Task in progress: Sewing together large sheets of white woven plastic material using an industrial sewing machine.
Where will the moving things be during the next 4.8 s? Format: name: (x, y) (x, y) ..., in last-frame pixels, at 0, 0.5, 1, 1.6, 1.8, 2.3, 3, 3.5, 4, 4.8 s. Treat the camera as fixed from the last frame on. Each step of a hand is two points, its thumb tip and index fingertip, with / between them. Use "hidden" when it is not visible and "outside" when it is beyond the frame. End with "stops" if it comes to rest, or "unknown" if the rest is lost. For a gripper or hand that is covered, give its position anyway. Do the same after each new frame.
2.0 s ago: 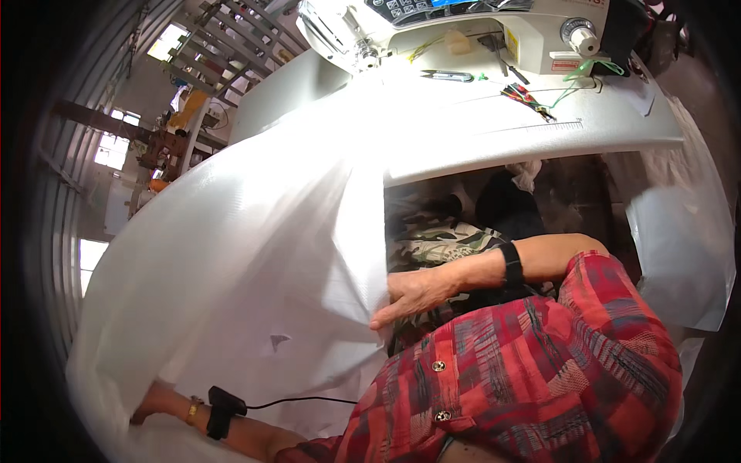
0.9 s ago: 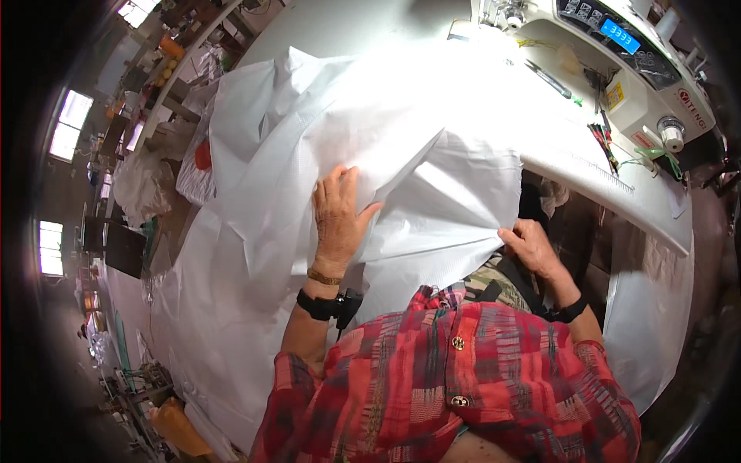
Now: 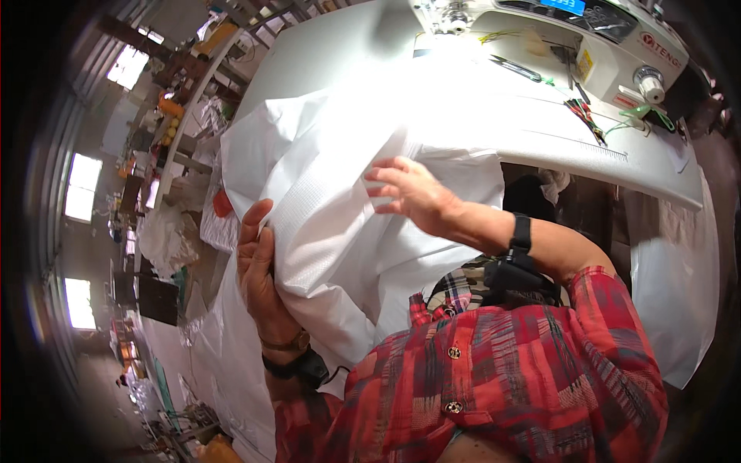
large white woven plastic sheeting: (330, 214) (340, 200) (332, 221) (340, 232) (352, 231) (345, 210) (348, 209) (348, 204) (356, 180) (359, 185)
left hand: (263, 230)/(268, 198) (279, 222)/(283, 218) (376, 210)/(363, 171) (378, 180)/(372, 180) (369, 176)/(359, 177) (413, 202)/(414, 217) (416, 195)/(413, 203) (443, 215)/(439, 215) (418, 202)/(406, 211) (396, 110)/(388, 110)
right hand: (372, 170)/(368, 170) (373, 265)/(363, 274) (355, 291)/(346, 281) (406, 204)/(410, 212) (421, 211)/(422, 219) (412, 244)/(421, 238) (482, 201)/(481, 206) (450, 263)/(463, 257) (430, 208)/(430, 207) (446, 160)/(448, 154)

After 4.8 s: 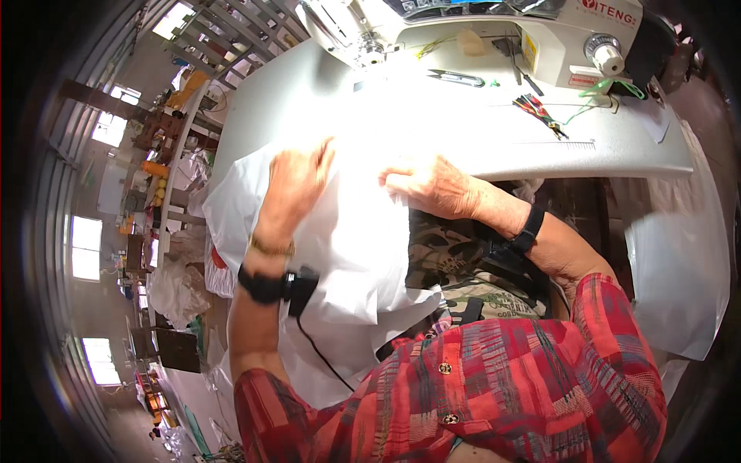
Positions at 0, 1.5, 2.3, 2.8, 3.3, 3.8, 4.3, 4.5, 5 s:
large white woven plastic sheeting: (318, 237) (303, 247) (298, 241) (303, 249) stops
left hand: (339, 157)/(334, 157) (390, 111)/(378, 114) (384, 113)/(390, 108) (398, 118)/(398, 125) (397, 116)/(403, 111) (393, 118)/(387, 100) (390, 113)/(390, 100) (390, 115)/(394, 102) (390, 115)/(385, 109)
right hand: (397, 195)/(396, 190) (397, 206)/(393, 200) (395, 95)/(391, 89) (403, 94)/(398, 89) (395, 91)/(398, 90) (395, 92)/(396, 88) (410, 99)/(401, 94) (407, 105)/(396, 97) (401, 103)/(402, 99)

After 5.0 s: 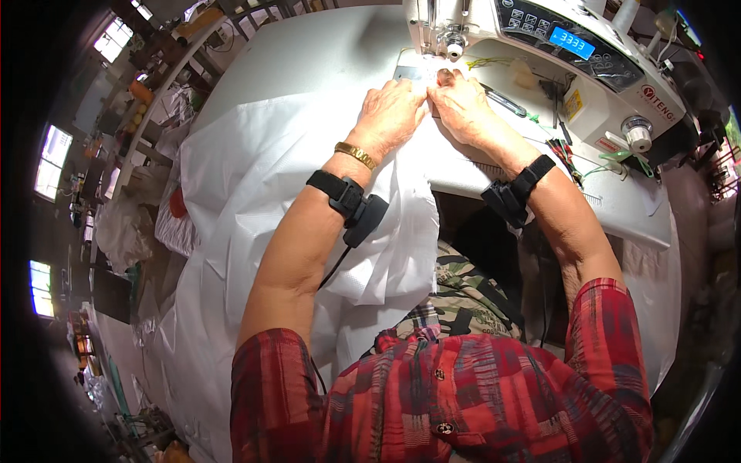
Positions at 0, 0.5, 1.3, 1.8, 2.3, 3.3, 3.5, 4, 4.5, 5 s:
large white woven plastic sheeting: (289, 220) (286, 215) (291, 237) (295, 248) (292, 263) (290, 268) (291, 268) (294, 263) (294, 260) (297, 244)
left hand: (422, 110)/(418, 102) (422, 105)/(420, 95) (417, 175)/(404, 169) (390, 271)/(378, 269) (389, 263)/(384, 263) (382, 245)/(386, 254) (380, 248)/(386, 254) (377, 248)/(379, 251) (351, 228)/(350, 232) (390, 251)/(387, 256)
right hand: (437, 102)/(438, 99) (439, 101)/(441, 94) (443, 251)/(446, 254) (466, 262)/(467, 262) (391, 291)/(400, 284) (382, 307)/(387, 306) (394, 265)/(394, 278) (385, 263)/(380, 277) (406, 199)/(407, 181) (434, 233)/(441, 216)

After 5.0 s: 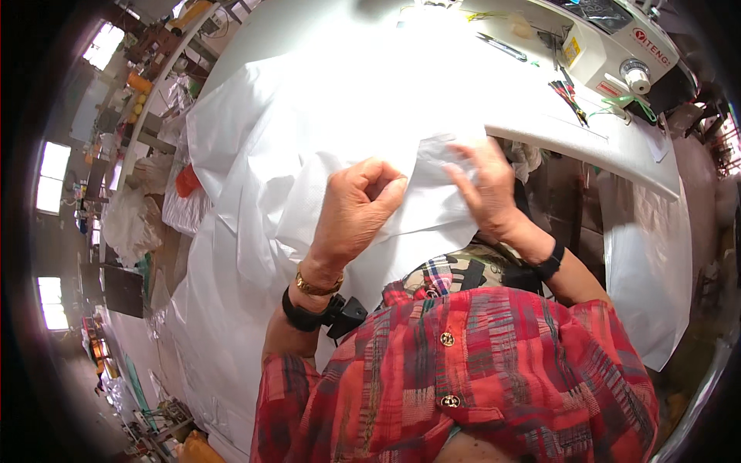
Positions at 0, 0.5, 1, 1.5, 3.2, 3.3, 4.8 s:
large white woven plastic sheeting: (307, 185) (298, 188) (299, 147) (288, 145) (280, 205) (280, 205) (302, 158)
left hand: (402, 183)/(400, 189) (420, 189)/(419, 195) (361, 169)/(354, 179) (370, 200)/(370, 196) (346, 171)/(346, 158) (346, 171)/(345, 158) (415, 159)/(410, 157)
right hand: (446, 172)/(451, 154) (430, 225)/(440, 217) (409, 155)/(408, 150) (319, 187)/(306, 173) (418, 73)/(417, 71) (418, 71)/(418, 69) (436, 62)/(443, 46)

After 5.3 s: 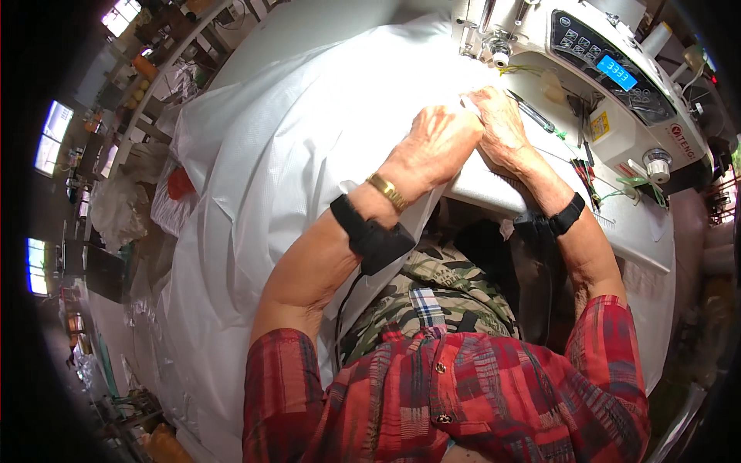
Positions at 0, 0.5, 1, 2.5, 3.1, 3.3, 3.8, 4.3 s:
large white woven plastic sheeting: (307, 185) (303, 180) (292, 219) (306, 257) (293, 244) (302, 258) (297, 241) (292, 234)
left hand: (448, 139)/(454, 136) (450, 125)/(456, 103) (339, 275)/(320, 253) (247, 330)/(242, 309) (202, 266)/(193, 254) (228, 244)/(209, 217) (345, 287)/(344, 282) (262, 273)/(261, 258)
right hand: (464, 113)/(465, 103) (466, 107)/(464, 95) (405, 295)/(421, 264) (335, 292)/(353, 305) (398, 290)/(397, 288) (372, 330)/(364, 327) (385, 312)/(376, 295) (402, 242)/(391, 227)

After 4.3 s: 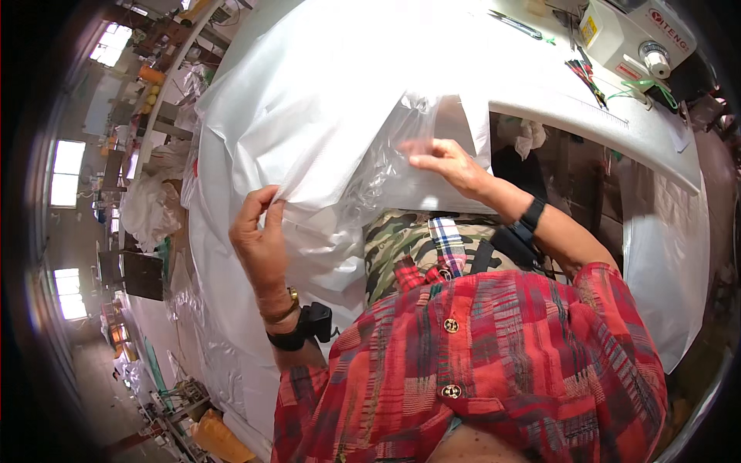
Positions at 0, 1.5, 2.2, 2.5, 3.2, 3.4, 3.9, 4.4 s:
large white woven plastic sheeting: (301, 162) (304, 202) (317, 191) (316, 191) (288, 202) (293, 195) (301, 94) (301, 176)
left hand: (274, 201)/(273, 188) (381, 225)/(379, 224) (384, 209)/(377, 228) (362, 200)/(366, 205) (393, 202)/(397, 207) (391, 204)/(388, 214) (330, 156)/(327, 158) (387, 218)/(385, 214)
right hand: (410, 160)/(401, 151) (398, 260)/(404, 252) (453, 208)/(463, 184) (498, 208)/(502, 203) (394, 277)/(411, 271) (394, 280)/(407, 265) (288, 168)/(279, 158) (426, 179)/(427, 169)

